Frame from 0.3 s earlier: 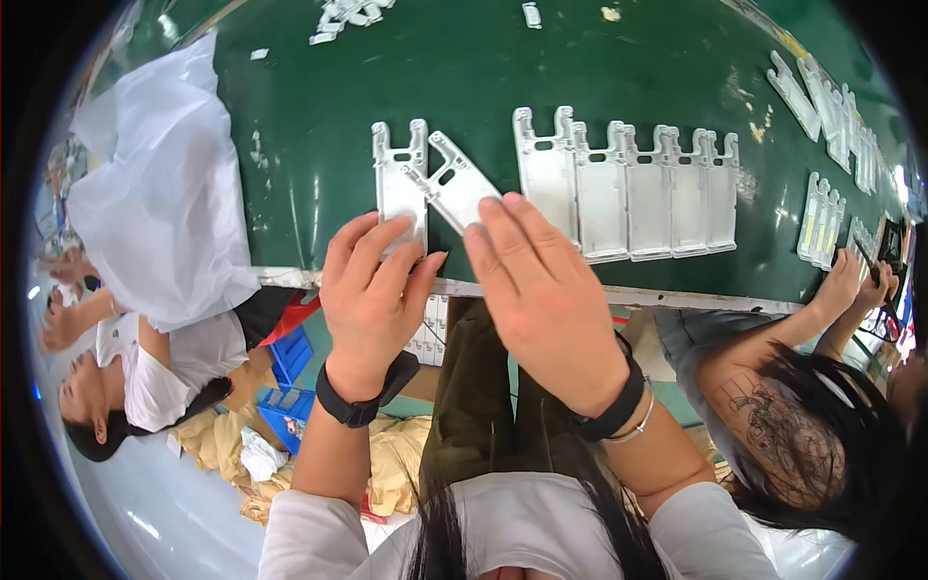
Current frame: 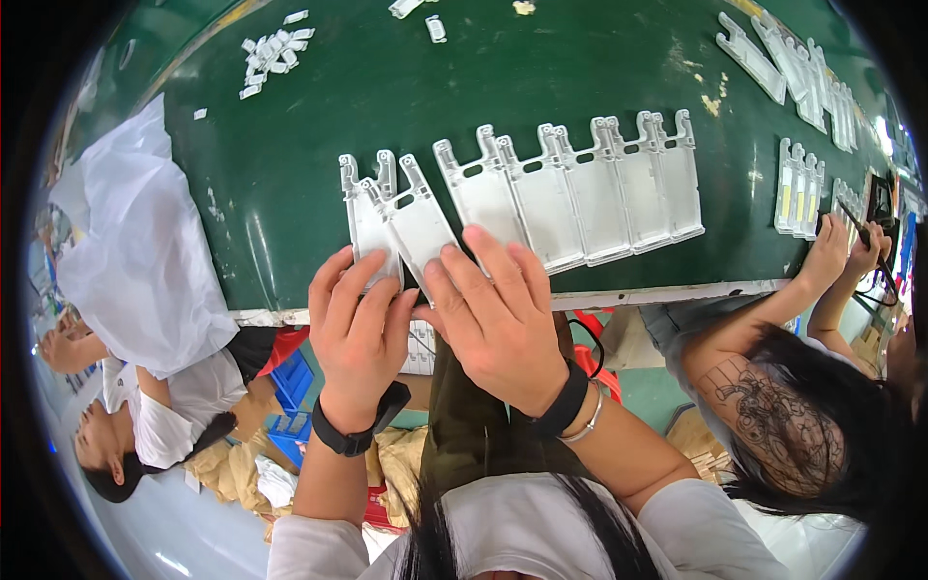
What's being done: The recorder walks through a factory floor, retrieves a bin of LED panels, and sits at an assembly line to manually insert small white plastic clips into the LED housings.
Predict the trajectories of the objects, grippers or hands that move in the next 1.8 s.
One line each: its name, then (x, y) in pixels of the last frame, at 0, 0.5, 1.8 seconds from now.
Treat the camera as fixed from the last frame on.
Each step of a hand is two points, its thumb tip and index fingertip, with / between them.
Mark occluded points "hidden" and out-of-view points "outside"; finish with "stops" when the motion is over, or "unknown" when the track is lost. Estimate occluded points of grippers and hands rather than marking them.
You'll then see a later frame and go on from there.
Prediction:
white plastic LED housing: (373, 225) (444, 131) (448, 170)
white plastic LED housing: (422, 232) (500, 154) (510, 148)
left hand: (394, 292)/(388, 283) (450, 213)/(443, 197) (430, 39)/(408, 35)
right hand: (430, 314)/(437, 267) (493, 239)/(508, 189) (558, 247)/(567, 205)

